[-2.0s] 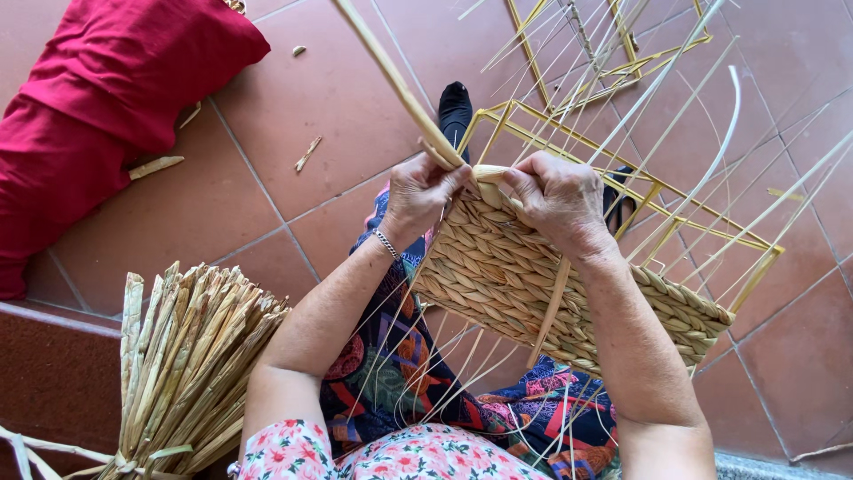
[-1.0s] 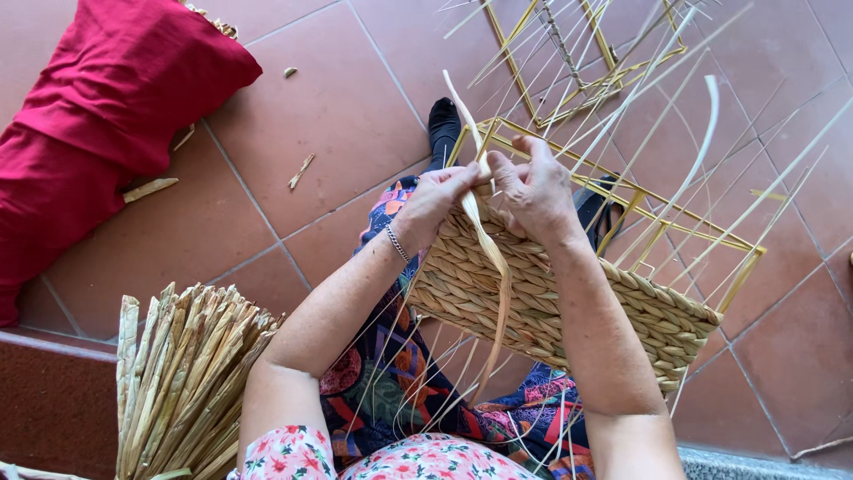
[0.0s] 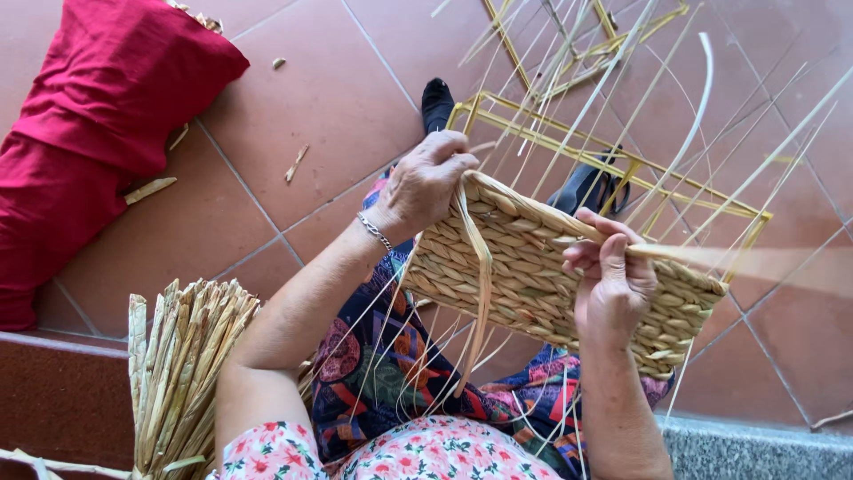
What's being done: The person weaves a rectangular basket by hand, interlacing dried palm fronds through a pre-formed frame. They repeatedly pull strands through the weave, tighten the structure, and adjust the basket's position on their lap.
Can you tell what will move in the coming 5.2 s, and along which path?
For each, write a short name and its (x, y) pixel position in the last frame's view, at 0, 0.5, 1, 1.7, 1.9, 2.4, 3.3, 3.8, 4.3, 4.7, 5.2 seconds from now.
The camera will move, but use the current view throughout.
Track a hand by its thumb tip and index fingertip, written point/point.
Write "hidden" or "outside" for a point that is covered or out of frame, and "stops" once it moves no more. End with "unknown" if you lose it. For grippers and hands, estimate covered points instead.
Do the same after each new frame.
dried palm strand: (640, 249) (603, 271) (552, 260) (551, 284) (531, 285) (554, 267) (612, 238) (623, 279) (545, 236) (577, 261) (532, 241)
dried palm strand: (482, 280) (543, 233) (583, 157) (627, 229) (605, 236) (583, 246) (545, 262) (549, 315) (687, 217) (665, 243) (630, 270)
left hand: (472, 179)/(476, 156) (475, 173)/(473, 169) (483, 183)/(489, 161) (469, 187)/(468, 176) (462, 181)/(460, 175) (474, 171)/(477, 167) (476, 193)/(480, 183) (493, 168)/(503, 119) (497, 217)/(501, 201) (511, 176)/(515, 175) (498, 172)/(507, 154)
right hand: (621, 240)/(605, 225) (562, 278)/(523, 259) (594, 165)/(588, 148) (503, 189)/(523, 169) (496, 181)/(518, 176) (520, 248)/(539, 228) (506, 192)/(530, 189) (528, 224)/(540, 210) (576, 187)/(582, 182) (563, 205)/(562, 199) (541, 232)/(550, 218)

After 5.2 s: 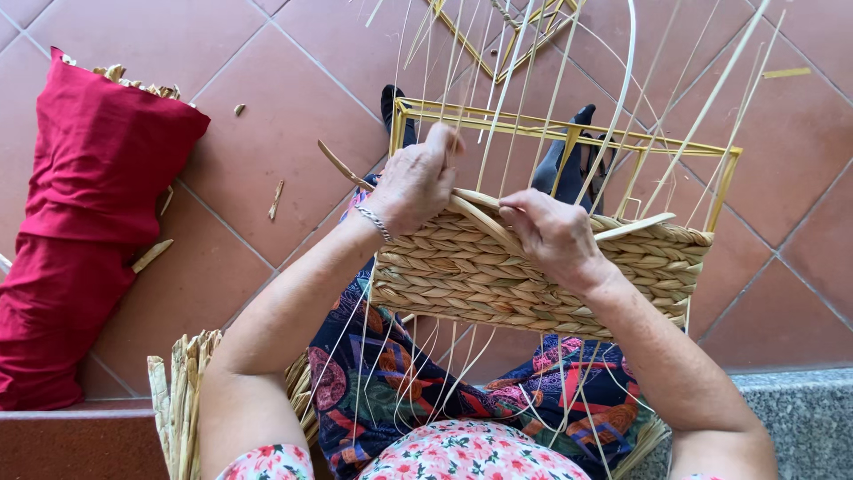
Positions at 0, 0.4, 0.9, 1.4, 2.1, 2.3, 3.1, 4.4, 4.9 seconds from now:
dried palm strand: (493, 227) (535, 205) (670, 190) (616, 243) (544, 224) (597, 255) (578, 287) (626, 194) (573, 209)
dried palm strand: (597, 235) (531, 222) (573, 263) (509, 230) (645, 171) (614, 204) hidden (547, 221) (551, 224)
left hand: (449, 166)/(451, 147) (476, 175)/(474, 178) (489, 168)/(491, 161) (476, 165)/(477, 159) (494, 215)/(503, 195) (522, 221)/(494, 197) (502, 171)/(498, 154) (513, 191)/(511, 184) (521, 180)/(539, 159)
right hand: (500, 216)/(506, 200) (539, 213)/(549, 207) (558, 184)/(566, 187) (515, 210)/(530, 203) (565, 170)/(571, 163) (574, 188)/(580, 195) (543, 212)/(546, 208) (539, 185)/(570, 185) (570, 236)/(594, 210)

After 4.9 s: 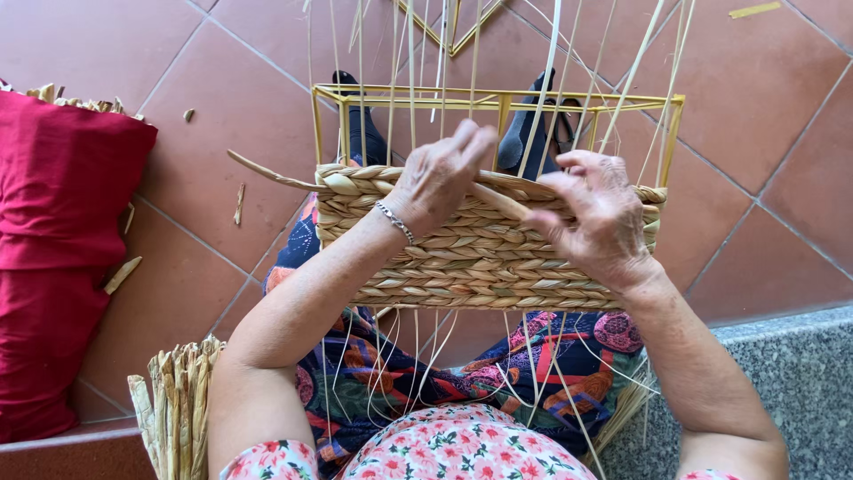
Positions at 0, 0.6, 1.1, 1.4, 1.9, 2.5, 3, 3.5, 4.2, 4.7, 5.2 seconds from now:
dried palm strand: (526, 185) (505, 189) (508, 192) (527, 211) (534, 209) (556, 169) (558, 163) (544, 181) (536, 179) (540, 183) (590, 189)
dried palm strand: (507, 204) (512, 71) (486, 106) (515, 180) (554, 197) (554, 205) (554, 211) (543, 211) (528, 194) (532, 197) (568, 218)
long dried palm strand: hidden hidden hidden hidden hidden hidden hidden hidden hidden (179, 366) (471, 273)
left hand: (474, 162)/(489, 137) (471, 147)/(466, 132) (484, 164)/(476, 159) (470, 152)/(482, 150) (487, 168)/(491, 157) (488, 170)/(512, 161) (513, 145)/(512, 140) (511, 151)/(505, 122) (228, 344)/(206, 339) (190, 356)/(185, 352) (526, 185)/(523, 171)
right hand: (527, 214)/(547, 184) (503, 141)/(496, 124) (504, 144)/(502, 137) (534, 185)/(534, 181) (564, 199)/(570, 204) (568, 171)/(577, 163) (562, 164)/(568, 158) (555, 175)/(567, 168) (550, 206)/(562, 205) (551, 207)/(563, 203) (513, 232)/(496, 208)

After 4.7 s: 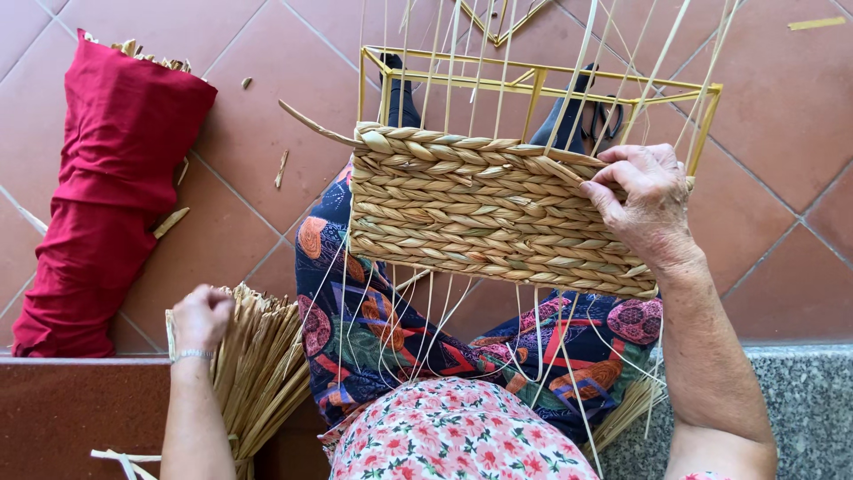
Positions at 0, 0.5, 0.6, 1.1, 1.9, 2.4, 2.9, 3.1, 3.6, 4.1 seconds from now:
rectangular woven basket on yellow wire frame: (526, 176) (528, 172) (528, 172) (511, 166) (514, 164) (509, 166) (509, 161) (509, 165) (497, 172) (499, 173)
dried palm strand: (576, 159) (625, 161) (625, 161) (608, 156) hidden hidden hidden hidden hidden hidden
dried palm strand: (566, 173) (597, 187) (593, 186) (576, 185) (560, 199) hidden hidden hidden hidden hidden
long dried palm strand: (220, 304) (493, 234) (528, 244) (725, 120) (625, 186) (627, 191) (629, 196) (606, 195) (585, 190) (585, 189)
left hand: (230, 297)/(226, 293) (557, 149)/(556, 136) (573, 137)/(573, 117) (542, 133)/(537, 119) (538, 133)/(535, 101) (544, 154)/(570, 142) (565, 140)/(561, 130) (555, 157)/(556, 144) (412, 111)/(413, 90) (250, 310)/(240, 313)
right hand: (585, 187)/(598, 184) (540, 197)/(525, 174) (570, 178)/(554, 168) (713, 135)/(718, 137) (568, 162)/(577, 148) (612, 136)/(622, 126) (596, 148)/(609, 151) (590, 150)/(618, 159) (594, 164)/(627, 181) (603, 164)/(624, 172)

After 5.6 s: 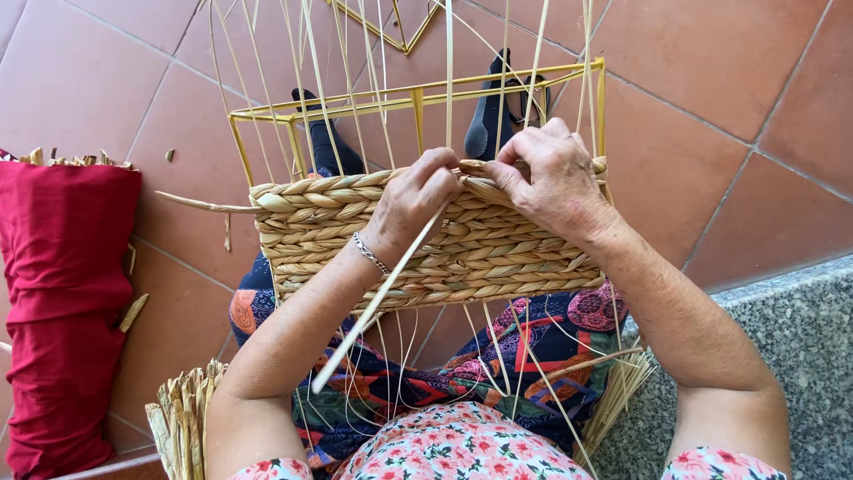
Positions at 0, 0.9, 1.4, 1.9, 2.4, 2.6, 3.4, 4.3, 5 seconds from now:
rectangular woven basket on yellow wire frame: (426, 193) (420, 191) (420, 192) (417, 191) (415, 194) (409, 193) (408, 192) (403, 195) (400, 195)
long dried palm strand: (513, 196) (527, 184) (502, 161) (569, 161) (549, 186) (572, 196) hidden (557, 212) (550, 186)
long dried palm strand: (393, 277) (549, 160) (555, 177) (561, 194) (567, 210) (615, 188) (702, 136) (638, 156) (559, 174)
left hand: (458, 187)/(450, 183) (464, 137)/(468, 80) (482, 184)/(500, 162) (498, 155)/(497, 146) (484, 159)/(476, 151) (484, 150)/(470, 106) (496, 179)/(515, 140) (489, 178)/(486, 163) (504, 152)/(508, 143)
right hand: (486, 171)/(506, 168) (527, 201)/(539, 181) (529, 144)/(522, 130) (537, 153)/(547, 157) (541, 189)/(562, 192) (623, 194)/(627, 208) (571, 140)/(567, 125) (519, 157)/(549, 146) (559, 197)/(566, 179)

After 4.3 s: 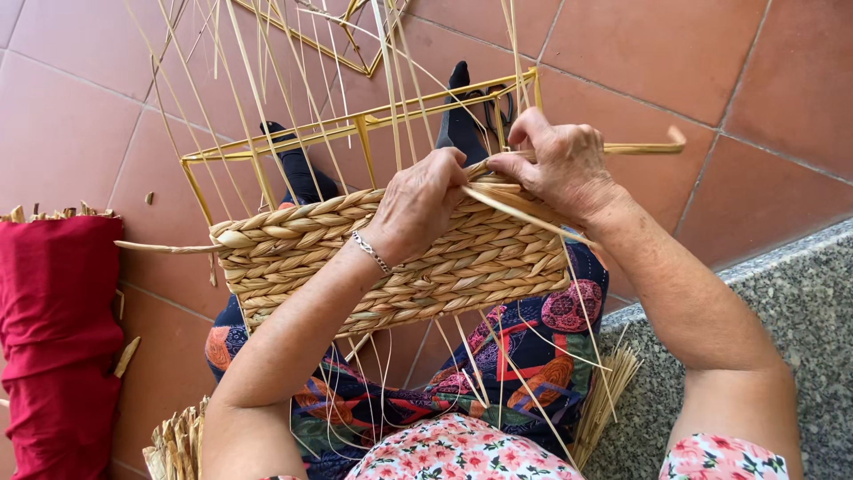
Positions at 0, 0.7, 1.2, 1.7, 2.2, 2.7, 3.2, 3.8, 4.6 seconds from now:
rectangular woven basket on yellow wire frame: (380, 213) (378, 213) (376, 216) (371, 216) (369, 220) (364, 219) (366, 219) stops
long dried palm strand: (533, 213) (525, 188) (611, 113) (554, 153) (524, 182) (540, 192) (557, 201) (559, 192) (681, 89)
long dried palm strand: (606, 149) (532, 174) (554, 198) (546, 203) (554, 216) (608, 190) (602, 160) (594, 169) (570, 162)
left hand: (463, 186)/(456, 172) (478, 158)/(480, 148) (482, 178)/(491, 169) (486, 163)/(484, 155) (471, 157)/(466, 134) (491, 153)/(502, 144) (530, 171)/(503, 168) (504, 160)/(493, 152) (528, 168)/(522, 155)
right hand: (490, 163)/(518, 149) (534, 197)/(538, 179) (518, 132)/(531, 134) (551, 156)/(557, 145) (528, 180)/(545, 178) (556, 184)/(564, 171) (566, 145)/(566, 147) (538, 167)/(555, 164) (617, 125)/(618, 118)

